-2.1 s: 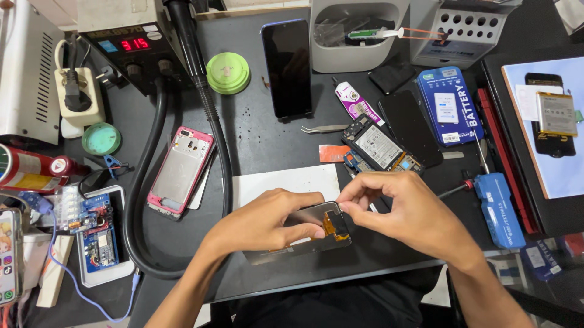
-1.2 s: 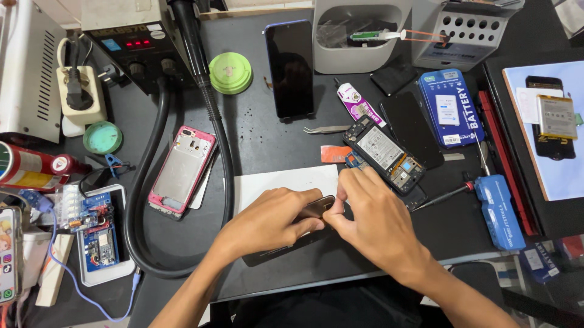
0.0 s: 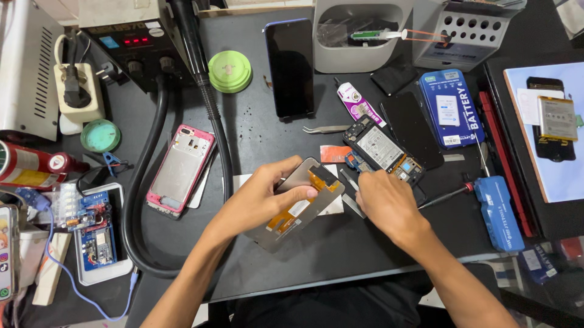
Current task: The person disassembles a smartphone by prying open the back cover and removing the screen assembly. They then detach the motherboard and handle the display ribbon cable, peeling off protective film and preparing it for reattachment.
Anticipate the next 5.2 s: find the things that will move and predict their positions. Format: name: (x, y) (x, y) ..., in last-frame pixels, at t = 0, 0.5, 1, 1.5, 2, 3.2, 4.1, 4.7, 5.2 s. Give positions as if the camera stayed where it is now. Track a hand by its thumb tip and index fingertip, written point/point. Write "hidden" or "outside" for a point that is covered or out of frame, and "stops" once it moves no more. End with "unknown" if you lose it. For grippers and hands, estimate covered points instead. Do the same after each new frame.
phone display panel with orange ribbon cable: (294, 206) (303, 218) (315, 215) (318, 214) (314, 216) (319, 223) (312, 223) (317, 236) (324, 231)
thin metal blade tool: (354, 184) (389, 177) hidden hidden hidden (376, 197) (378, 183) (393, 195) (377, 197)
left hand: (315, 194)/(305, 187) (323, 216)/(331, 186) (332, 220)/(330, 197) (333, 222)/(334, 195) (330, 223)/(335, 191) (333, 233)/(327, 216) (336, 231)/(336, 205) (342, 242)/(333, 222) (338, 242)/(331, 223)
right hand: (359, 193)/(371, 193) (390, 187)/(377, 171) (366, 202)/(359, 184) (361, 204)/(353, 184) (356, 199)/(348, 182) (355, 213)/(360, 203) (358, 209)/(372, 198) (363, 216)/(357, 199) (360, 221)/(363, 205)

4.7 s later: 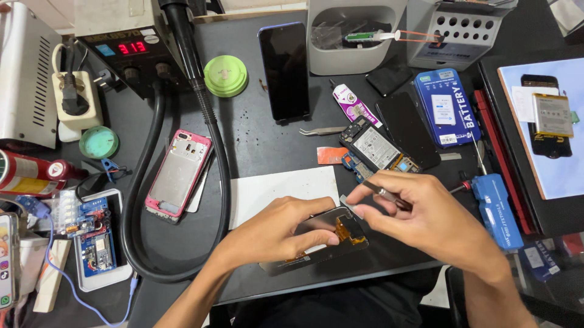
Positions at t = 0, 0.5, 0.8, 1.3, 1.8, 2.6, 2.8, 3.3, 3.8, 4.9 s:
phone display panel with orange ribbon cable: (314, 237) (321, 232) (314, 222) (302, 227) (309, 235) (302, 180) (304, 166) (315, 179) (318, 184) (284, 148)
thin metal blade tool: (388, 195) (372, 198) (344, 189) (359, 178) (375, 199) (396, 184) (392, 188) (371, 173) (367, 175) (366, 185)
left hand: (339, 243)/(329, 223) (335, 243)/(328, 224) (326, 226)/(321, 210) (330, 227)/(326, 207) (332, 234)/(328, 216) (286, 158)/(286, 130) (284, 162)/(275, 123) (305, 178)/(294, 143) (311, 181)/(302, 147) (268, 151)/(246, 135)
right hand: (358, 216)/(353, 200) (356, 221)/(359, 205) (339, 201)/(352, 192) (342, 205)/(353, 192) (355, 204)/(362, 203) (362, 195)/(352, 181) (362, 202)/(349, 191) (339, 190)/(356, 187) (335, 185)/(345, 188) (330, 184)/(334, 151)

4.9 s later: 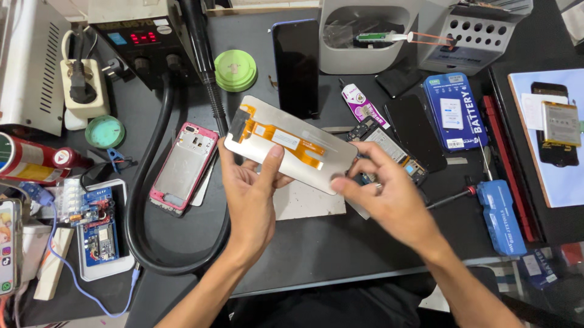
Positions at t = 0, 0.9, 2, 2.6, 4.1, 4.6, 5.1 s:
phone display panel with orange ribbon cable: (292, 146) (302, 155) (303, 156) (285, 170) (277, 149) (276, 151) (287, 170)
thin metal blade tool: (372, 185) (420, 181) (402, 196) (388, 187) (395, 193) (390, 194) (372, 200)
left hand: (277, 148)/(254, 131) (280, 148)/(276, 125) (277, 151)/(270, 134) (281, 189)/(226, 176) (256, 156)/(232, 138) (263, 162)/(225, 147) (282, 183)/(238, 172)
right hand: (337, 183)/(341, 150) (370, 186)/(366, 183) (353, 206)/(349, 205) (348, 191)/(355, 192) (347, 194)/(344, 195) (348, 190)/(351, 192) (336, 201)/(349, 198)

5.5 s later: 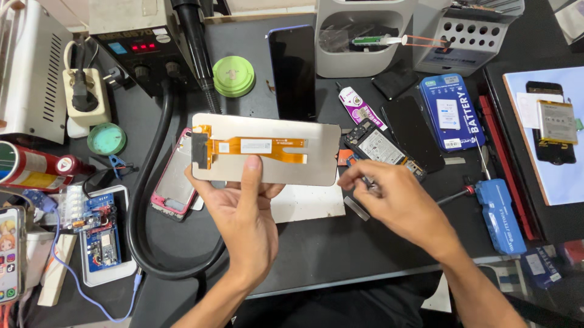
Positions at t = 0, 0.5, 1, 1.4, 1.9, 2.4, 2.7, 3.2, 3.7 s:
phone display panel with orange ribbon cable: (266, 150) (329, 138) (323, 220) (315, 228) (309, 232) (290, 215) (294, 221) (294, 216) (292, 216)
thin metal blade tool: (371, 186) (430, 172) (414, 194) (445, 190) (431, 209) (378, 184) (385, 198) (343, 205) (349, 198)
left hand: (251, 161)/(216, 147) (255, 146)/(263, 148) (324, 223)/(337, 184) (329, 212)/(324, 202) (332, 224)/(337, 207) (313, 200)/(309, 194) (321, 213)/(330, 194) (313, 209)/(314, 187) (314, 198)/(307, 191)
right hand: (350, 188)/(342, 185) (389, 154)/(384, 152) (366, 209)/(360, 199) (392, 194)/(377, 177) (379, 208)/(372, 203) (350, 181)/(359, 193) (349, 210)/(345, 202) (327, 214)/(340, 200) (331, 199)/(345, 184)

